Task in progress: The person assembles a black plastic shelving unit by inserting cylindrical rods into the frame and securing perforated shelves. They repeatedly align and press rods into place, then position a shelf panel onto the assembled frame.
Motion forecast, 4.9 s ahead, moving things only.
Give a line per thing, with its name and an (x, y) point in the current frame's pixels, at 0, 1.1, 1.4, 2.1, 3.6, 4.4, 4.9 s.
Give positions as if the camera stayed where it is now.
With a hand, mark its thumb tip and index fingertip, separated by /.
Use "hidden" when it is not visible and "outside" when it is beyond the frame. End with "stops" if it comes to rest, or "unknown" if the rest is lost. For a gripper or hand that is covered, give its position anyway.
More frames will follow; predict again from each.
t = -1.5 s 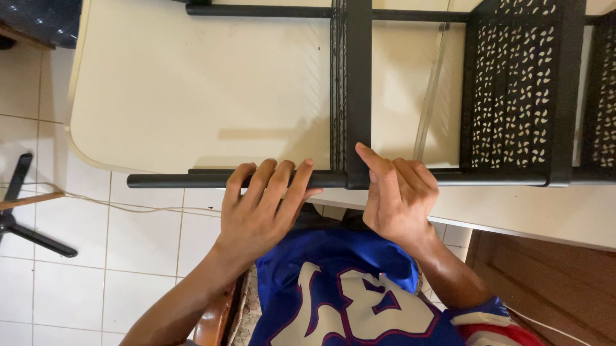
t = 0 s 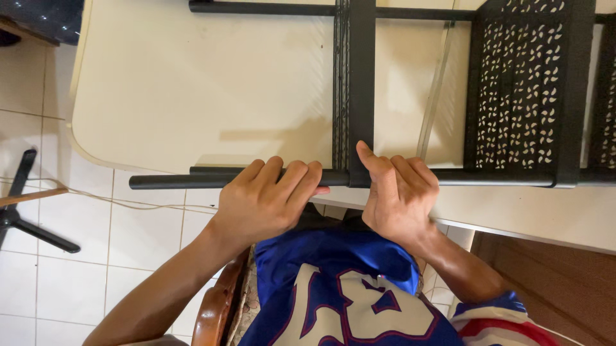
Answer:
left hand: (322, 185)/(309, 165) (314, 152)/(294, 178) (295, 172)/(294, 179) (299, 164)/(287, 162) (286, 137)/(274, 181) (297, 172)/(288, 175) (306, 141)/(290, 179)

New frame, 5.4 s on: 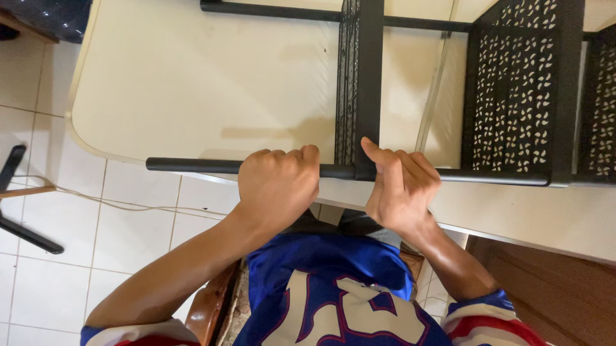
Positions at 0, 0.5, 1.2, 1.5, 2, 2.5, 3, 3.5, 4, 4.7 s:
left hand: (298, 168)/(297, 177) (309, 158)/(315, 152) (307, 169)/(305, 175) (321, 176)/(315, 158) (293, 137)/(293, 174) (298, 171)/(296, 177) (316, 173)/(313, 151) (317, 142)/(313, 151) (310, 169)/(311, 175) (318, 173)/(302, 144)
right hand: (387, 159)/(372, 139) (386, 157)/(372, 139) (384, 157)/(372, 139) (381, 158)/(369, 139) (385, 159)/(371, 142) (383, 159)/(372, 141) (387, 152)/(373, 137) (385, 157)/(374, 141) (386, 161)/(374, 141) (369, 142)/(365, 115)

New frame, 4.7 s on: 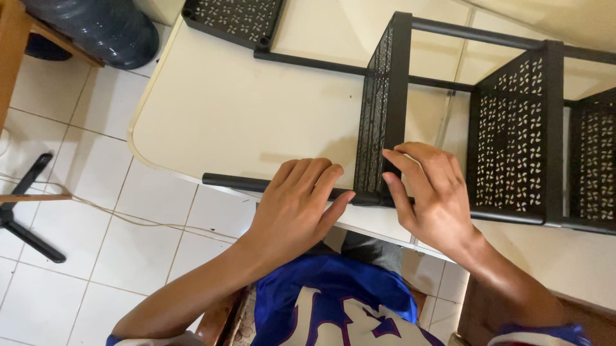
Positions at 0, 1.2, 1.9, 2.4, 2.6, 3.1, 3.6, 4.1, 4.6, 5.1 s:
black cylindrical rod: (287, 189) hidden hidden hidden hidden (291, 174) stops
black cylindrical rod: hidden hidden outside outside outside (306, 124) (341, 184) (350, 194) (350, 193) (342, 191)
left hand: (347, 197)/(337, 171) (266, 37)/(260, 33) (277, 38)/(267, 29) (248, 26)/(240, 21) (225, 51)/(216, 39) (230, 149)/(224, 131) (259, 201)/(239, 177) (261, 197)/(255, 182) (262, 195)/(257, 182) (259, 175)/(254, 159)
right hand: (389, 176)/(390, 153) (296, 60)/(289, 24) (304, 61)/(296, 33) (308, 52)/(302, 15) (313, 41)/outside (400, 102)/(402, 67) (441, 184)/(441, 164) (444, 204)/(450, 186) (440, 204)/(446, 187) (421, 217)/(425, 203)

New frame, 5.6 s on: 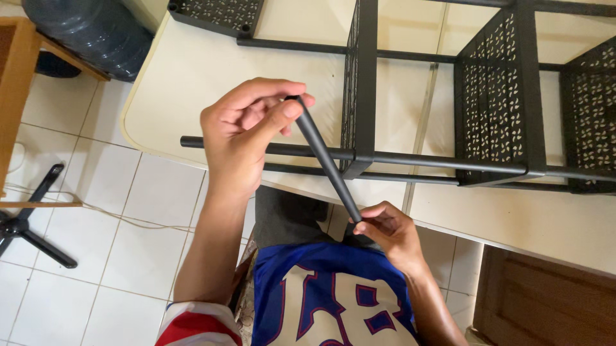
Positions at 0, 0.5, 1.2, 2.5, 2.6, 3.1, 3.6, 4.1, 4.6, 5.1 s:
black cylindrical rod: (328, 163) (337, 179) (330, 171) (317, 177) (317, 177) (339, 173) (343, 164) (341, 160) (341, 160) (330, 169)
left hand: (295, 106)/(295, 89) (358, 116)/(354, 97) (325, 106)/(318, 91) (222, 176)/(211, 172) (222, 177)/(211, 173) (258, 208)/(246, 196) (318, 229)/(311, 215) (336, 232)/(325, 220) (324, 233)/(322, 208) (266, 204)/(267, 182)
right hand: (362, 226)/(363, 217) (331, 245)/(333, 237) (342, 236)/(343, 229) (421, 189)/(425, 173) (419, 189)/(423, 173) (433, 152)/(433, 132) (384, 104)/(383, 83) (353, 90)/(353, 73) (369, 91)/(361, 73) (433, 142)/(430, 123)

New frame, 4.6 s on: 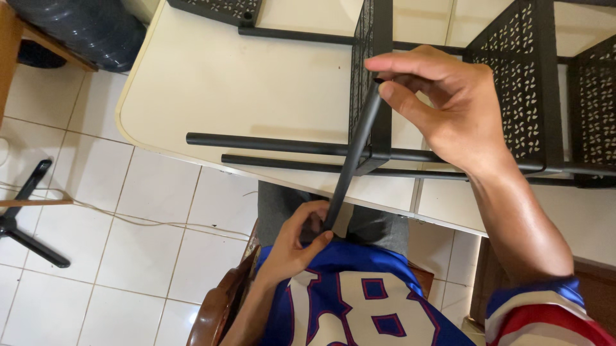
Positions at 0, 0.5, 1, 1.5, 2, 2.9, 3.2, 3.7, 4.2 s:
black cylindrical rod: (352, 161) (341, 172) (334, 178) (321, 151) (300, 119) (288, 13) (299, 15) (296, 27) (295, 16)
left hand: (333, 235)/(330, 210) (275, 209)/(276, 185) (273, 194)/(270, 166) (293, 163)/(279, 138) (322, 134)/(307, 110) (303, 24)/(292, 9) (311, 25)/(302, 13) (307, 36)/(301, 25) (314, 22)/(304, 20)
right hand: (385, 90)/(378, 71) (449, 143)/(447, 123) (445, 183)/(445, 162) (446, 163)/(448, 142) (431, 123)/(428, 101) (391, 38)/(392, 7) (393, 46)/(393, 14) (392, 53)/(392, 21) (390, 54)/(390, 21)

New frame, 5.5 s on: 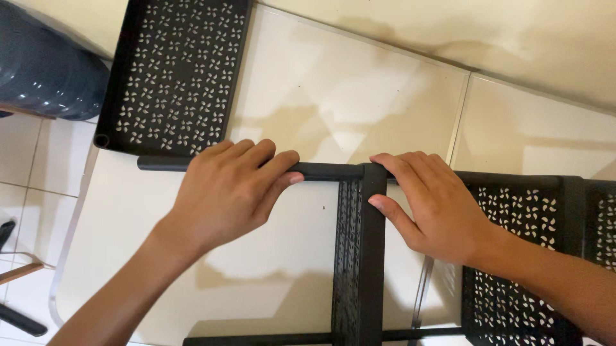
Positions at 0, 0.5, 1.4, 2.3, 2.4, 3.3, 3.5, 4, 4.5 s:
left hand: (300, 177)/(288, 163) (296, 141)/(281, 175) (299, 139)/(281, 174) (317, 179)/(304, 157) (319, 176)/(309, 153) (318, 179)/(298, 155) (320, 174)/(299, 162) (326, 170)/(300, 174) (317, 177)/(307, 157)
right hand: (374, 201)/(375, 160) (373, 197)/(373, 157) (375, 195)/(374, 158) (375, 195)/(374, 159) (375, 195)/(374, 160) (376, 194)/(374, 159) (375, 193)/(375, 160) (379, 190)/(376, 160) (380, 190)/(377, 160)

